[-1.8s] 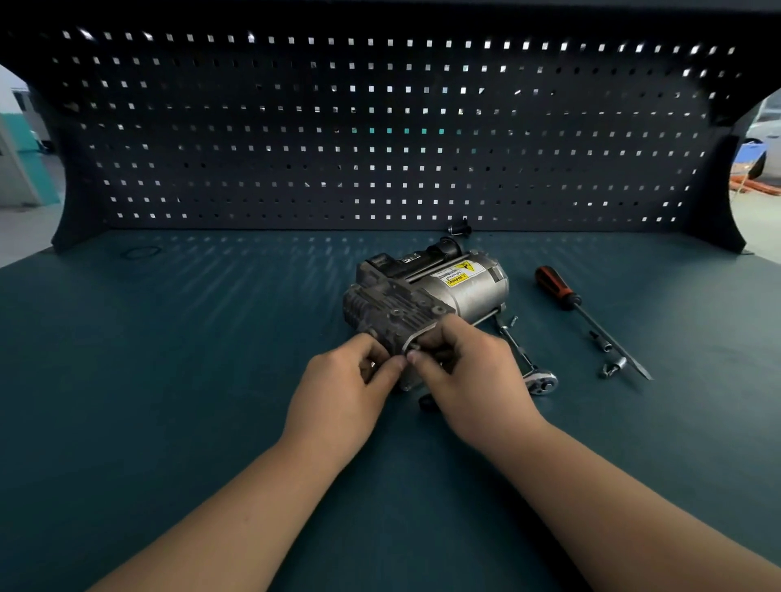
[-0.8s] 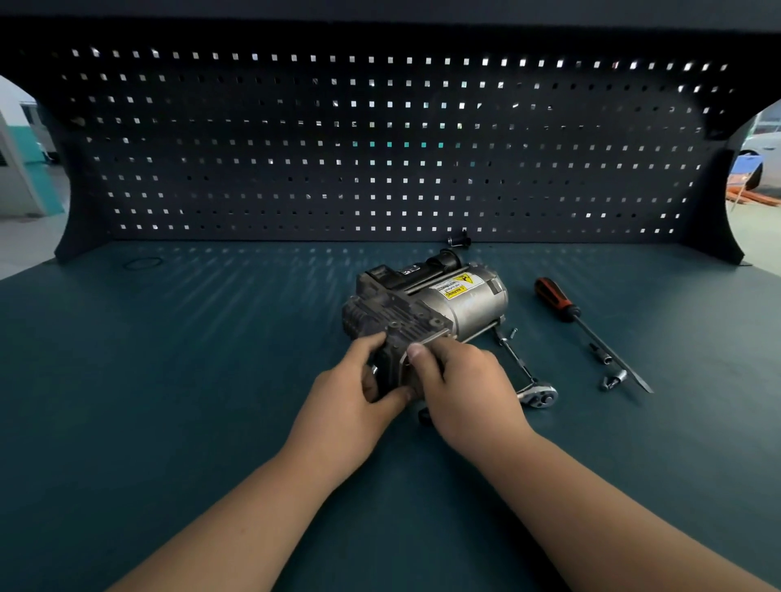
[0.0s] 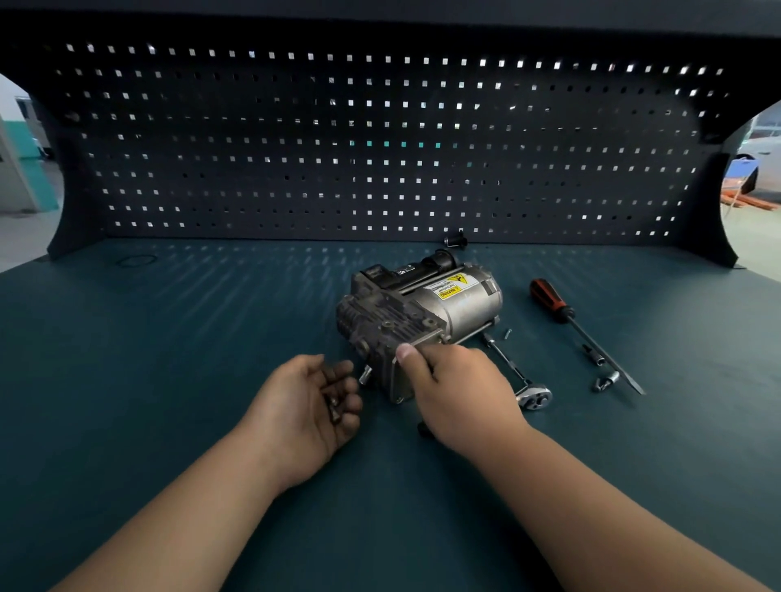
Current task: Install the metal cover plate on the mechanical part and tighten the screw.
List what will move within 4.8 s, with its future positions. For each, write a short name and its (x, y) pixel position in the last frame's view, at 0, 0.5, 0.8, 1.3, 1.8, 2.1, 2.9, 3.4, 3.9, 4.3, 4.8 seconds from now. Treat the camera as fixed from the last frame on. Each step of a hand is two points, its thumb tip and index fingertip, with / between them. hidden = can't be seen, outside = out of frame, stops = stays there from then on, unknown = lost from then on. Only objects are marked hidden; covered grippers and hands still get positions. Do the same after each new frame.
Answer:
ratchet wrench with extension bar: (532, 397) (532, 397) (532, 397) (532, 397) (532, 397) (527, 442) (587, 393) stops
short silver screw: (332, 403) (359, 422) (369, 422) (440, 379) hidden hidden (439, 381) (439, 379) (437, 378) hidden hidden
short silver screw: (336, 415) (362, 443) (383, 458) hidden hidden hidden hidden hidden hidden hidden hidden
left hand: (326, 357)/(354, 368) (342, 362)/(393, 385) (365, 366)/(419, 405) (423, 394)/(378, 355) (408, 386)/(380, 349) stops
right hand: (399, 338)/(427, 385) (386, 403)/(400, 392) (366, 408)/(382, 411) (440, 373)/(460, 379) (459, 384)/(456, 385) (467, 384)/(469, 370) (444, 379)/(440, 383) (434, 379)/(447, 378) (437, 379)/(437, 377) (430, 374)/(445, 375) (443, 375)/(459, 382)

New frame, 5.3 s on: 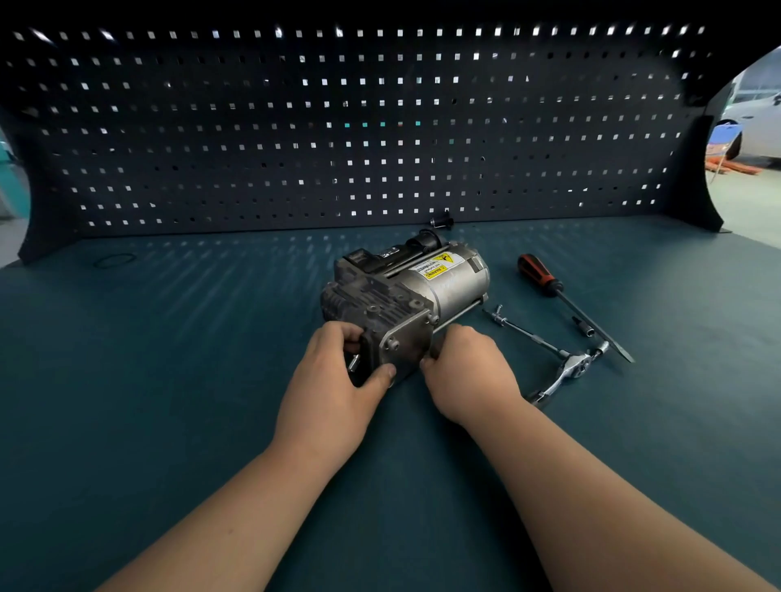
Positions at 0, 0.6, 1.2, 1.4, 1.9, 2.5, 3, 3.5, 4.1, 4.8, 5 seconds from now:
left hand: (393, 369)/(366, 337) (394, 373)/(368, 337) (394, 373)/(368, 337) (395, 372)/(370, 338) (393, 373)/(367, 339) (393, 375)/(367, 338) (391, 374)/(367, 337) (392, 373)/(368, 337) (400, 334)/(380, 310) stops
right hand: (425, 355)/(440, 355) (427, 358)/(442, 362) (428, 345)/(441, 364) (427, 345)/(444, 364) (429, 342)/(441, 360) (428, 345)/(441, 361) (427, 351)/(439, 357) (431, 344)/(438, 357) (438, 320)/(449, 329) (432, 321)/(442, 326) (432, 319)/(441, 327)

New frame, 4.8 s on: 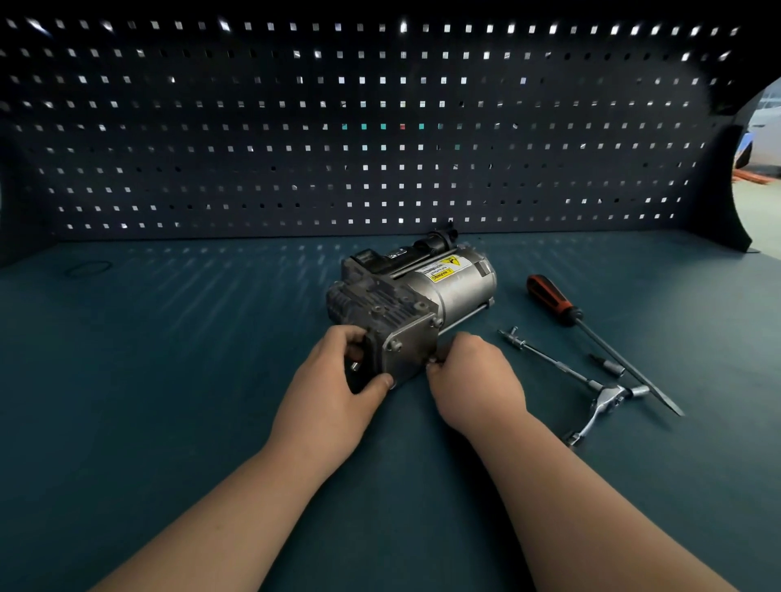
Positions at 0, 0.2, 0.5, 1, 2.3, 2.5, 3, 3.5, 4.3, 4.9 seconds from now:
left hand: (392, 379)/(372, 340) (394, 379)/(373, 341) (394, 375)/(372, 345) (392, 371)/(370, 341) (334, 344)/(369, 357) (343, 363)/(352, 357) (369, 374)/(371, 344) (365, 378)/(371, 343) stops
right hand: (431, 355)/(442, 361) (431, 353)/(441, 360) (437, 344)/(447, 364) (433, 350)/(442, 356) (339, 407)/(335, 377) (405, 382)/(403, 377) (392, 376)/(400, 371) (386, 376)/(401, 369) (392, 371)/(408, 378) (387, 377)/(407, 376)

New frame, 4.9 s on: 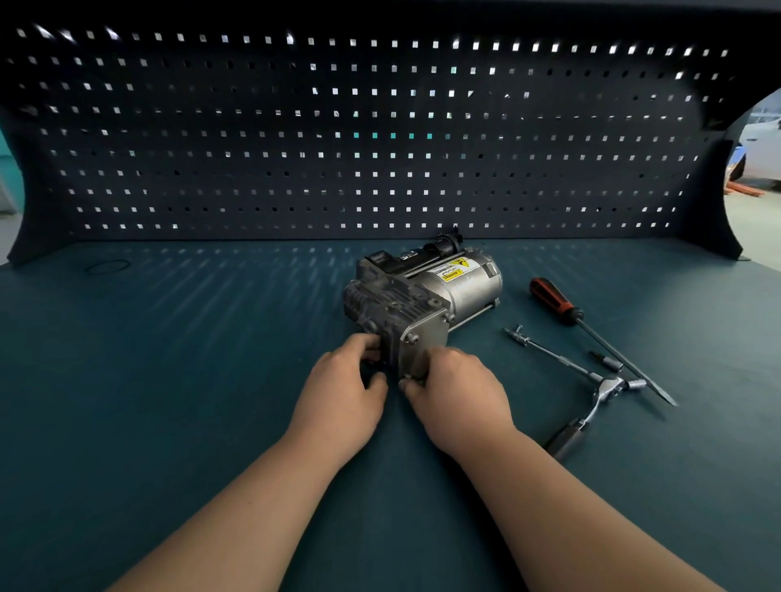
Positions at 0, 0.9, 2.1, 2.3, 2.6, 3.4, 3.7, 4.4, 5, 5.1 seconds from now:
air compressor with metal cover plate: (420, 299) (420, 299) (430, 293) (427, 288) (425, 290) (348, 306) (346, 306) (341, 318) stops
ratchet wrench with extension bar: (608, 388) (608, 388) (608, 388) (604, 396) (597, 368) (551, 352) (558, 353) (535, 373) (555, 372) (553, 375)
short silver screw: (405, 377) (407, 379) hidden hidden hidden hidden hidden (361, 414) stops
left hand: (380, 372)/(385, 337) (380, 373)/(383, 335) (415, 354)/(400, 286) (458, 342)/(459, 276) (453, 314)/(448, 299) (408, 348)/(392, 322) (413, 349)/(394, 320) (490, 361)/(491, 419) (422, 335)/(448, 343) (421, 336)/(445, 345)
right hand: (402, 369)/(420, 368) (400, 369)/(414, 365) (539, 353)/(518, 348) (598, 415)/(565, 388) (581, 367)/(589, 361) (532, 322)/(528, 344) (538, 321)/(533, 344) (507, 339)/(508, 366) (529, 338)/(523, 371) (527, 340)/(517, 380)

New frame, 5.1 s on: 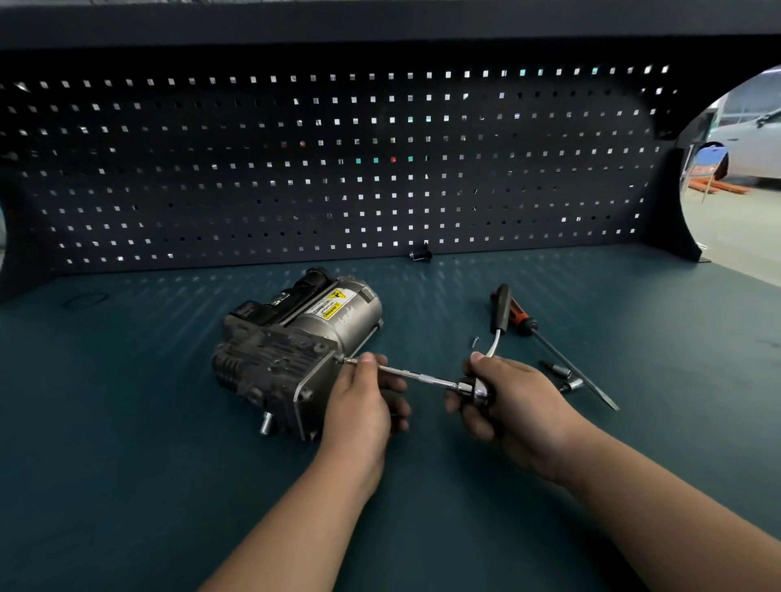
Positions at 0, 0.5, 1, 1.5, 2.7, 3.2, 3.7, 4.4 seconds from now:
ratchet wrench with extension bar: (481, 387) (478, 397) (472, 388) (476, 394) (479, 385) (471, 406) (469, 400) (461, 401)
left hand: (368, 355)/(390, 362) (426, 373)/(438, 383) (401, 360)/(427, 367) (407, 368)/(424, 361) (407, 362)/(423, 364) (404, 364)/(422, 367) (401, 361)/(421, 368) (392, 358)/(417, 369)
right hand: (465, 353)/(450, 394) (461, 364)/(469, 407) (465, 351)/(463, 402) (463, 411)/(460, 387) (455, 385)/(459, 391) (457, 372)/(460, 414) (460, 363)/(440, 375) (452, 367)/(430, 405)

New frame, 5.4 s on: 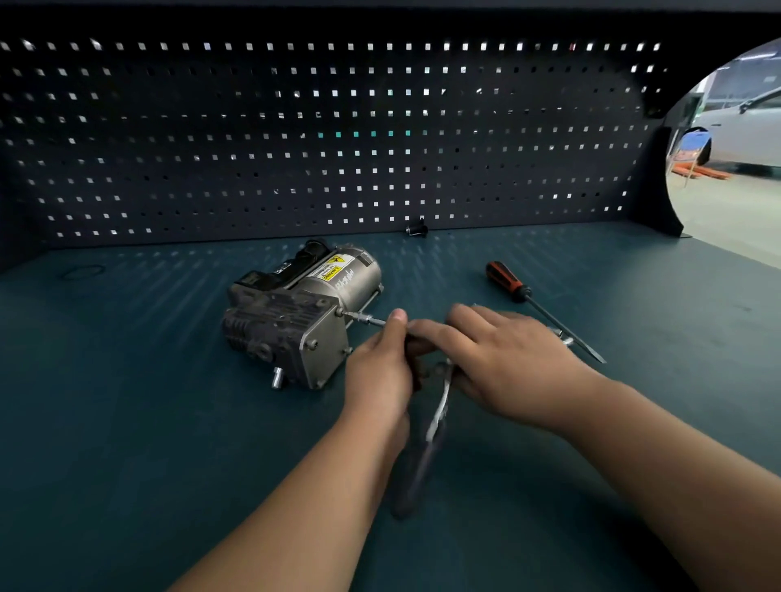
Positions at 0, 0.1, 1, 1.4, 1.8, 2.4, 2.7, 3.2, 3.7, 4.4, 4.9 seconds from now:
ratchet wrench with extension bar: (448, 372) (447, 369) (464, 341) (452, 361) (462, 348) (467, 331) (455, 362) (480, 329) (459, 389) (456, 365) (459, 360)
left hand: (401, 313)/(426, 332) (401, 316)/(424, 334) (393, 316)/(412, 316) (397, 319)/(416, 333) (396, 323)/(414, 322) (396, 323)/(418, 319) (397, 333)/(421, 334) (401, 326)/(420, 338) (409, 369)/(427, 382) (423, 369)/(419, 357) (422, 366)/(416, 359)
right hand: (446, 364)/(419, 318) (438, 371)/(418, 322) (458, 311)/(442, 335) (440, 370)/(422, 325) (450, 313)/(455, 352) (438, 328)/(434, 325) (425, 350)/(423, 333) (430, 327)/(434, 353) (436, 395)/(431, 374) (441, 372)/(436, 371) (444, 363)/(456, 376)

